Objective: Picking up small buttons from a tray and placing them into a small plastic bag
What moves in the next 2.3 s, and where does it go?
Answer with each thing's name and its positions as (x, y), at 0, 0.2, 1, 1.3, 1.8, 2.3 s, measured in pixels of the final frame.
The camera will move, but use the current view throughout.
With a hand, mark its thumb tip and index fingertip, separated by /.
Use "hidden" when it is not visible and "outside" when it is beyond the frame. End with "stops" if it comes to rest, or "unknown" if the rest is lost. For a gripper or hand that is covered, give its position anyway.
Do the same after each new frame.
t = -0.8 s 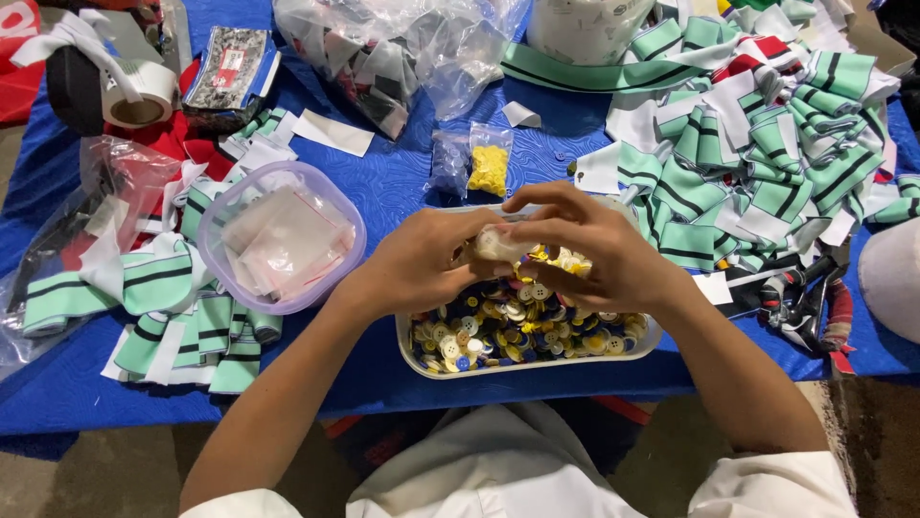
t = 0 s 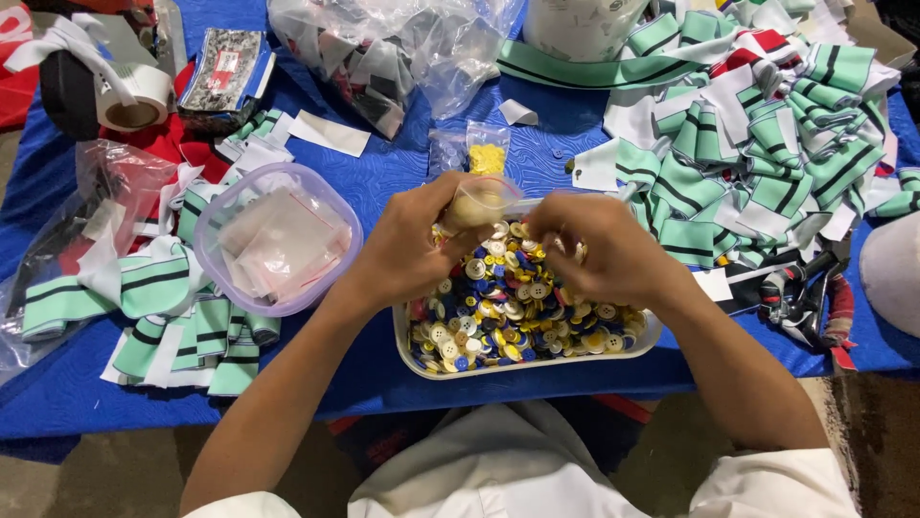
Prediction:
small clear plastic bag of cream buttons: (476, 203) (478, 201) (482, 234) (488, 252) (483, 244) (485, 242)
left hand: (492, 235)/(496, 188) (494, 233)/(495, 191) (505, 258)/(503, 218) (506, 283)/(510, 240) (498, 274)/(511, 238) (500, 272)/(521, 213)
right hand: (550, 244)/(533, 238) (549, 296)/(516, 277) (542, 258)/(531, 247) (536, 251)/(522, 238) (532, 260)/(496, 243) (525, 271)/(491, 229)

